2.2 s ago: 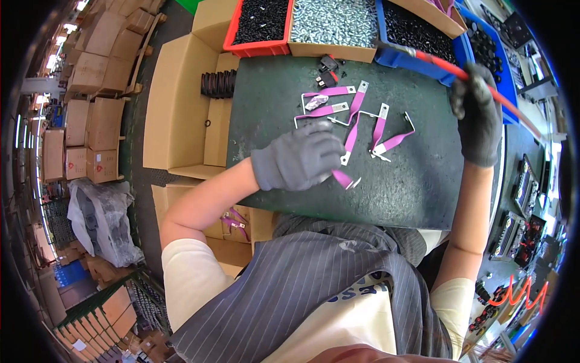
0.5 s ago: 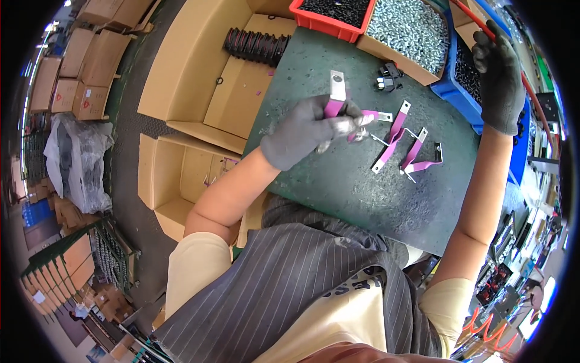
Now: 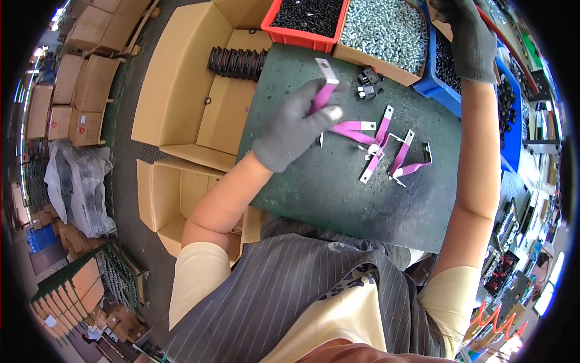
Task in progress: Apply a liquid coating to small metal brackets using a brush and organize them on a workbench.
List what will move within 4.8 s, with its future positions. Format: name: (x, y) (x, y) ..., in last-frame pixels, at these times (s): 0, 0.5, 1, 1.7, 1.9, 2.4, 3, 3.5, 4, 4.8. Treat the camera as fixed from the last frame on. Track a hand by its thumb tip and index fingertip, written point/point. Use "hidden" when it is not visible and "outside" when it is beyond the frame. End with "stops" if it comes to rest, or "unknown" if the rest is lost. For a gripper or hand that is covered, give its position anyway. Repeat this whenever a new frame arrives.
red-handled brush: (480, 14) outside outside (478, 194) (477, 222) (460, 262) (466, 255) (470, 210) (451, 176) (404, 155)
bunch of pink-sleeved metal brackets: (323, 94) (352, 142) (328, 96) (336, 135) (344, 155) (361, 181) (352, 161) (307, 88) (306, 74) (217, 128)
pink-sleeved metal bracket: (355, 136) (362, 145) (348, 85) (365, 133) (375, 153) hidden hidden (316, 97) (314, 84) hidden
pink-sleeved metal bracket: (373, 162) (373, 162) (373, 162) (373, 162) (373, 162) (373, 162) (373, 162) (373, 162) (373, 162) (347, 162)
pink-sleeved metal bracket: (401, 153) (401, 153) (401, 153) (401, 153) (401, 153) (401, 153) (401, 153) (401, 153) (401, 153) (371, 164)
crumpled clear plastic scrap: (374, 150) (356, 128) (336, 107) (346, 139) (351, 161) (370, 185) (363, 164) (335, 109) (310, 69) (232, 109)
left hand: (342, 114)/(346, 105) (347, 146)/(355, 132) (338, 106)/(347, 99) (348, 154)/(340, 130) (350, 175)/(343, 149) (369, 196)/(356, 177) (353, 180)/(350, 164) (303, 89)/(298, 75) (319, 82)/(318, 79) (236, 143)/(228, 122)
right hand: outside outside outside (521, 215)/(493, 198) (514, 246)/(490, 231) (491, 294)/(469, 273) (499, 291)/(482, 271) (498, 230)/(482, 217) (437, 187)/(449, 161) (379, 152)/(395, 125)

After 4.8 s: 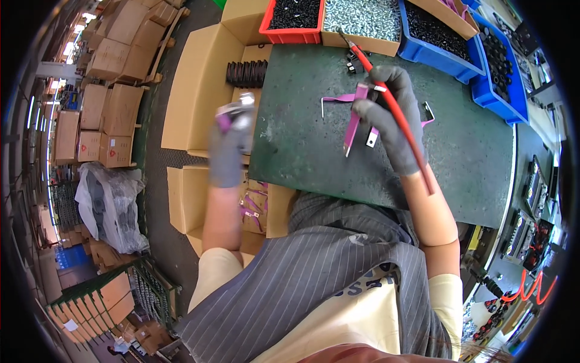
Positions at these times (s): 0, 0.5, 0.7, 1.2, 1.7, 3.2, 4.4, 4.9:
red-handled brush: (391, 102) (380, 106) (386, 108) (436, 106) (462, 148) (463, 176) (456, 207) (473, 192)
bunch of pink-sleeved metal brackets: (232, 113) (178, 162) (187, 137) (304, 88) (337, 142) (364, 98) (361, 135) (355, 99)
pink-sleeved metal bracket: (361, 93) (361, 93) (361, 93) (361, 93) (369, 97) (378, 105) hidden hidden
pink-sleeved metal bracket: (351, 132) (351, 135) (359, 136) (378, 129) stops
pink-sleeved metal bracket: (374, 132) (386, 124) (391, 121) (402, 113) stops
crumpled clear plastic scrap: (245, 100) (182, 125) stops
left hand: (247, 121)/(242, 109) (184, 159)/(178, 161) (198, 141)/(199, 134) (326, 101)/(322, 88) (328, 144)/(346, 135) (359, 105)/(369, 87) (371, 153)/(373, 124) (376, 120)/(362, 94)
right hand: (366, 103)/(376, 78) (363, 121)/(374, 95) (363, 125)/(377, 97) (420, 118)/(432, 96) (466, 154)/(464, 138) (475, 189)/(469, 181) (481, 221)/(471, 214) (485, 208)/(477, 197)

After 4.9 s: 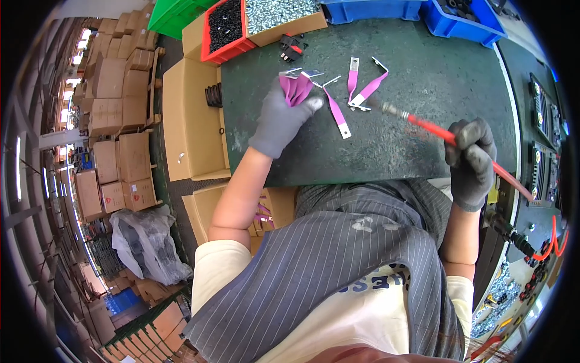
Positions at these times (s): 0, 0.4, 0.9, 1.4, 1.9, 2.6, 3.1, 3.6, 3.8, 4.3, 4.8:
red-handled brush: (453, 139) (451, 128) (449, 125) (448, 124) (444, 136) (457, 133) (455, 126) (461, 142) (475, 140) (483, 131) (477, 136)
bunch of pink-sleeved metal brackets: (296, 87) (330, 99) (331, 89) (323, 129) (310, 143) (326, 150) (324, 133) (327, 147) (339, 99) (379, 91) (350, 122)
pink-sleeved metal bracket: (336, 112) (348, 117) (330, 113) (340, 119) (337, 132) hidden hidden hidden hidden hidden hidden
pink-sleeved metal bracket: (353, 81) (353, 81) (353, 81) (353, 81) (353, 81) (345, 125) (343, 121) (347, 132) hidden hidden hidden
pink-sleeved metal bracket: (371, 88) (371, 88) (371, 88) (371, 88) (371, 88) (371, 88) (371, 88) (371, 88) (371, 88) (378, 85) (369, 109)
left hand: (323, 98)/(305, 79) (343, 113)/(323, 100) (342, 96)/(322, 90) (325, 132)/(321, 111) (325, 147)/(321, 120) (330, 149)/(341, 139) (334, 144)/(334, 128) (338, 146)/(337, 128) (352, 115)/(349, 96) (367, 94)/(372, 82) (348, 135)/(353, 115)
right hand: (474, 153)/(461, 143) (467, 130)/(453, 114) (468, 136)/(456, 118) (474, 121)/(459, 117) (476, 129)/(460, 126) (474, 132)/(465, 126) (476, 126)/(465, 120) (476, 145)/(468, 135) (485, 140)/(477, 134) (493, 130)/(486, 123) (487, 133)/(479, 128)

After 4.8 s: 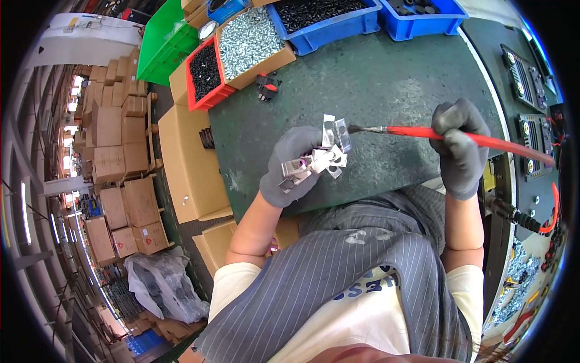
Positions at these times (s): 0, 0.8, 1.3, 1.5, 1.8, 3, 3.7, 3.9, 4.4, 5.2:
red-handled brush: (449, 135) (464, 125) (464, 134) (463, 135) (462, 134) (496, 109) (496, 96) (499, 101) (496, 106) (486, 106)
bunch of pink-sleeved metal brackets: (319, 156) (337, 100) outside outside outside hidden hidden hidden hidden hidden
bunch of pink-sleeved metal brackets: hidden hidden hidden hidden hidden (285, 236) (291, 221) (293, 218) (285, 209) (244, 244)
left hand: (329, 163)/(331, 142) (346, 119)/(345, 103) outside outside outside (283, 244)/(281, 255) (290, 218)/(287, 231) (286, 212)/(292, 225) (282, 206)/(285, 211) (233, 239)/(235, 237)
right hand: (457, 130)/(450, 127) (473, 122)/(467, 119) (472, 132)/(467, 127) (471, 133)/(465, 130) (468, 130)/(463, 128) (502, 105)/(494, 107) (503, 97)/(497, 101) (504, 99)/(496, 97) (499, 102)/(489, 96) (498, 104)/(484, 94)

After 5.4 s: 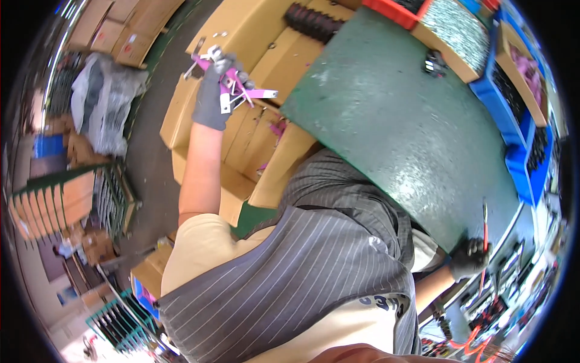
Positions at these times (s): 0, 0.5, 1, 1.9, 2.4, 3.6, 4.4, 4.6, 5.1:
red-handled brush: (485, 247) (480, 243) (543, 79) hidden (532, 145) (516, 212) hidden hidden (502, 9)
bunch of pink-sleeved metal brackets: (229, 80) (435, 81) (421, 93) (407, 71) (413, 77) (403, 128) (394, 92) (392, 105) (397, 110)
left hand: (230, 63)/(240, 59) (449, 94)/(446, 97) (430, 101)/(436, 91) (428, 78)/(433, 75) (438, 85)/(433, 78) (425, 140)/(430, 121) (412, 99)/(416, 89) (410, 103)/(402, 94) (406, 107)/(407, 93)

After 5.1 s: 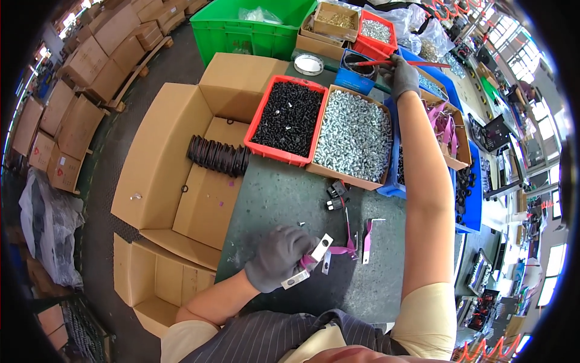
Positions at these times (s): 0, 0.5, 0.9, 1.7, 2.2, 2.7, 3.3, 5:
red-handled brush: (399, 63) (420, 86) (426, 244) (404, 341) (423, 316) (411, 323) (399, 335) (414, 329)
bunch of pink-sleeved metal brackets: (309, 260) (299, 248) (309, 234) (332, 272) (309, 256) (341, 245) (354, 258) (320, 298)
left hand: (316, 258)/(313, 244) (312, 249)/(308, 241) (318, 242)/(316, 231) (324, 280)/(326, 264) (335, 249)/(342, 245) (334, 223)/(350, 235) (352, 242)/(364, 250) (333, 300)/(335, 290)
right hand: (394, 54)/(388, 58) (433, 81)/(427, 83) (470, 234)/(453, 240) (408, 346)/(409, 339) (450, 319)/(437, 317) (428, 326)/(421, 325) (395, 347)/(400, 342) (422, 332)/(420, 329)

